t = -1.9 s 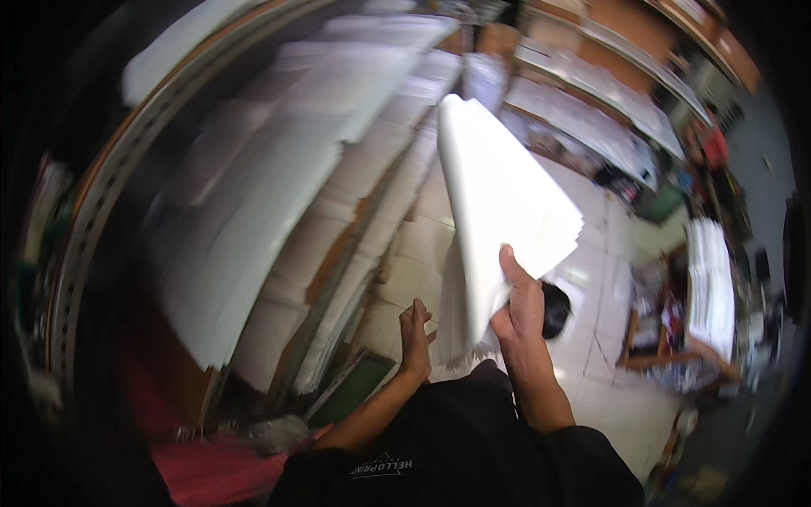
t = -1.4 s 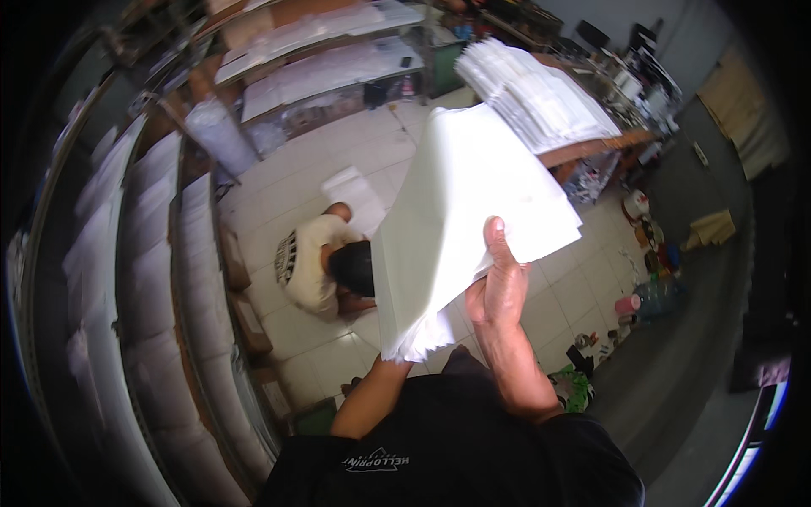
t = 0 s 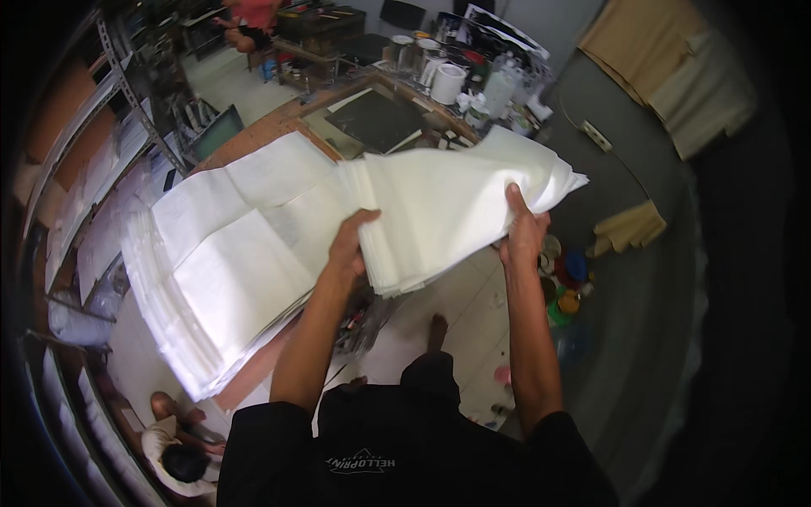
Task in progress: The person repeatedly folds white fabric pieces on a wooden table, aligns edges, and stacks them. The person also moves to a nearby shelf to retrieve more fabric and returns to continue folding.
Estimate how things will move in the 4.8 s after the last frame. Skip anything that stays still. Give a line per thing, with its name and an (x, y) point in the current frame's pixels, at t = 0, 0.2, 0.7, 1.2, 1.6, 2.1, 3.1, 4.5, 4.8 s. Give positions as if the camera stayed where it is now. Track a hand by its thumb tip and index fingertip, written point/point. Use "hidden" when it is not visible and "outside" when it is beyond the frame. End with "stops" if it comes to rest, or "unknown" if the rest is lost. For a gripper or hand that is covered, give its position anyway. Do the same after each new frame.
stack of white fabric pieces: (450, 213) (431, 153) (411, 180) (391, 133) (398, 135) (394, 115) (366, 29) (389, 23) (405, 35)
left hand: (378, 212)/(388, 211) (375, 175)/(369, 168) (380, 200)/(353, 208) (377, 168)/(328, 173) (399, 150)/(371, 156) (410, 159)/(385, 165) (425, 72)/(384, 74) (444, 68)/(418, 60) (399, 66)/(383, 61)
right hand: (511, 185)/(520, 178) (479, 149)/(484, 143) (467, 137)/(447, 153) (437, 133)/(434, 122) (439, 133)/(430, 118) (430, 80)/(421, 68) outside outside outside

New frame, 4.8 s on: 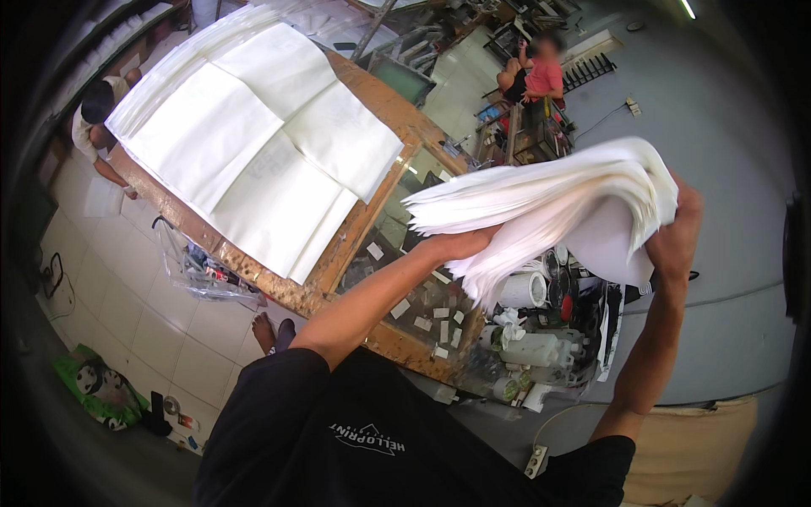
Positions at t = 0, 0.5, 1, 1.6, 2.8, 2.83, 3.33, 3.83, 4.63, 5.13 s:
stack of white fabric pieces: (551, 209) (538, 240) (462, 262) (445, 242) (417, 231) (416, 229) (425, 251) (425, 251) (409, 262) (458, 275)
left hand: (511, 223)/(513, 204) (420, 210)/(461, 217) (402, 242)/(398, 211) (402, 249)/(391, 222) (401, 264)/(386, 235) (401, 269)/(389, 240) (423, 283)/(411, 233) (423, 283)/(405, 224) (394, 254)/(386, 235) (485, 298)/(476, 272)
right hand: (631, 184)/(634, 156) (621, 225)/(623, 213) (516, 278)/(516, 277) (481, 300)/(489, 291) (413, 271)/(427, 266) (415, 274)/(432, 267) (437, 282)/(471, 224) (456, 271)/(482, 214) (438, 279)/(447, 276) (477, 280)/(441, 260)

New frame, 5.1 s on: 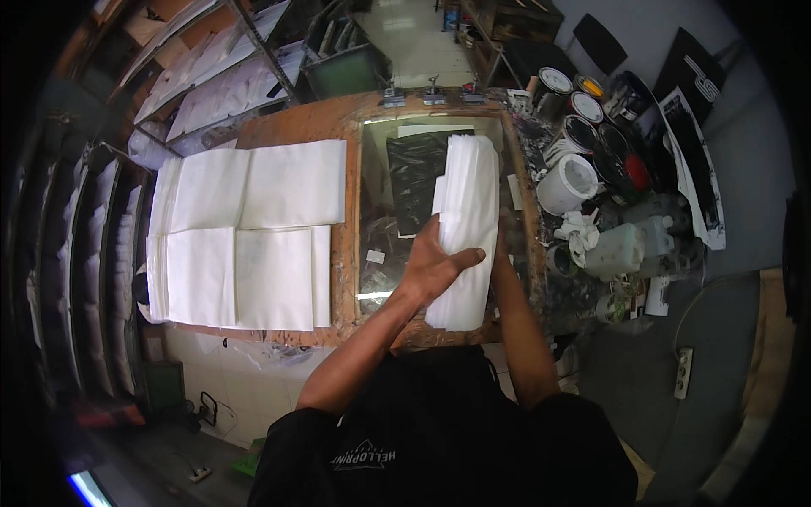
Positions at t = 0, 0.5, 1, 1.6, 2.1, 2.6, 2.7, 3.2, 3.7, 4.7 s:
stack of white fabric pieces: (465, 228) (391, 214) (429, 235) (427, 165) (371, 151) (384, 176) (382, 173) (393, 172) (418, 216) (447, 257)
left hand: (479, 254)/(462, 224) (362, 270)/(332, 253) (379, 279)/(335, 252) (408, 301)/(337, 268) (413, 264)/(324, 229) (443, 312)/(374, 272) (439, 304)/(362, 260) (434, 264)/(385, 228) (344, 213)/(337, 212) (394, 259)/(365, 243)
right hand: (505, 210)/(462, 210) (488, 248)/(496, 229) (501, 243)/(511, 227) (468, 83)/(463, 60) outside (414, 7)/(443, 1) (415, 3)/outside (420, 37)/(424, 27) (476, 125)/(503, 99) (505, 248)/(518, 238)

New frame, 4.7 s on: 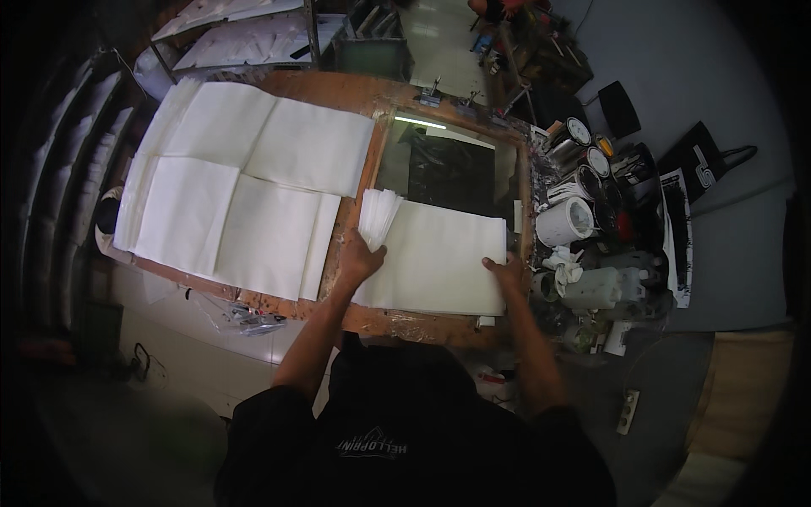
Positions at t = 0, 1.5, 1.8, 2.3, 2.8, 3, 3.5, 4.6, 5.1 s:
stack of white fabric pieces: (433, 257) (435, 239) (413, 236) (413, 222) (432, 223) (436, 223) (421, 229) (422, 245) (427, 240)
left hand: (384, 249)/(356, 228) (386, 232)/(363, 223) (396, 234)/(375, 224) (428, 260)/(419, 229) (441, 248)/(397, 211) (438, 249)/(394, 211) (398, 234)/(377, 222) (383, 249)/(367, 237) (372, 250)/(349, 222)
right hand: (487, 260)/(499, 253) (484, 245)/(496, 234) (431, 241)/(456, 229) (430, 266)/(458, 201) (431, 232)/(446, 153) (450, 243)/(468, 174) (450, 239)/(465, 231) (476, 245)/(476, 235) (487, 234)/(490, 235)

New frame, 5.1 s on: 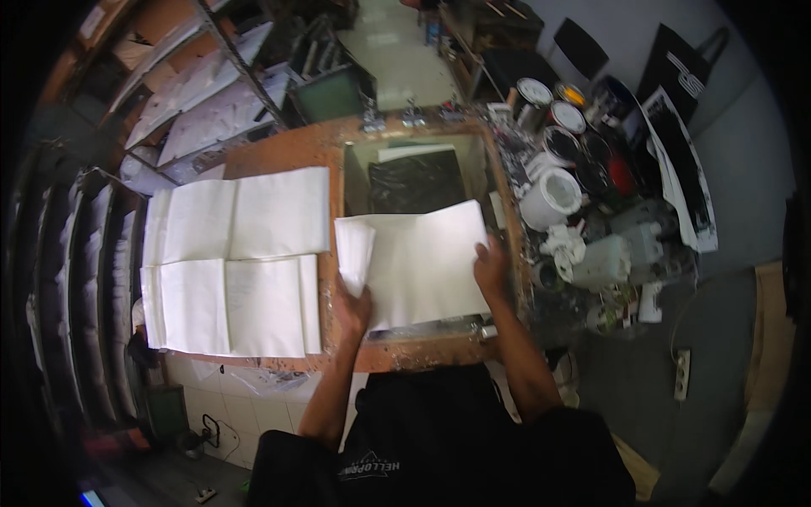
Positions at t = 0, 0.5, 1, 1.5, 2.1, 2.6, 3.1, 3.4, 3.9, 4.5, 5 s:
stack of white fabric pieces: (416, 266) (413, 239) (407, 260) (404, 269) (405, 269) (398, 294) (391, 275) (395, 271) (404, 257) (448, 215) (424, 257)
single white fabric piece: hidden hidden hidden hidden (475, 216) (406, 232) (394, 271) hidden hidden hidden hidden
left hand: (366, 289)/(337, 270) (364, 271)/(336, 257) (345, 275)/(327, 263) (348, 282)/(329, 263) (352, 283)/(335, 271) (349, 280)/(331, 272) (345, 281)/(327, 276) (349, 280)/(330, 273) (361, 275)/(347, 264) (380, 255)/(414, 246) (363, 282)/(341, 252)
right hand: (475, 241)/(482, 240) (487, 242)/(494, 233) (469, 247)/(474, 241) (488, 243)/(490, 244) (473, 111)/(479, 113) (495, 201)/(495, 206) (448, 256)/(482, 241) (450, 256)/(477, 245) (441, 226)/(452, 215) (441, 159)/(455, 133) (488, 232)/(494, 220)

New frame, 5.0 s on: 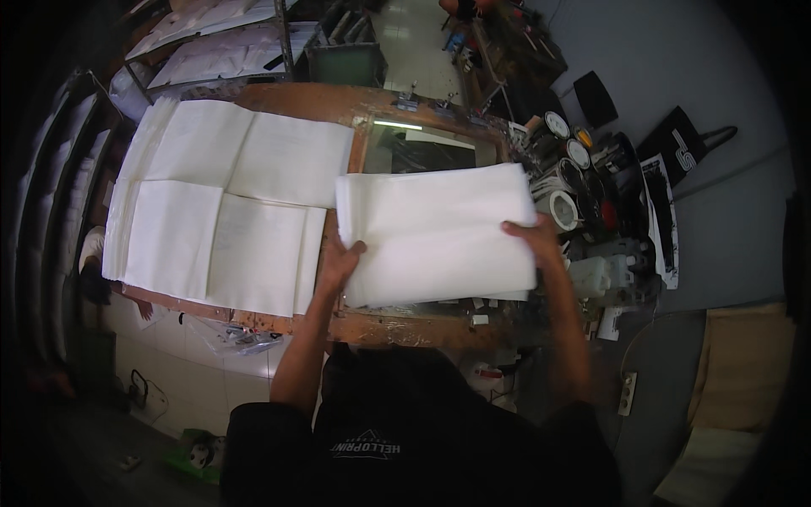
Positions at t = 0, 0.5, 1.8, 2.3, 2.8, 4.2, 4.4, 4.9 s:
stack of white fabric pieces: (437, 237) (418, 242) (414, 251) (428, 217) (426, 220) (428, 215) (429, 225) (421, 233)
left hand: (368, 249)/(347, 215) (362, 247)/(329, 212) (367, 249)/(351, 225) (375, 259)/(344, 223) (374, 249)/(355, 223) (373, 250)/(352, 227) (376, 257)/(359, 234) (372, 238)/(346, 214)
right hand: (502, 228)/(506, 219) (476, 245)/(483, 239) (465, 243)/(480, 237) (502, 247)/(509, 232) (485, 250)/(491, 236) (485, 245)/(494, 239) (481, 250)/(493, 244) (471, 240)/(479, 235)

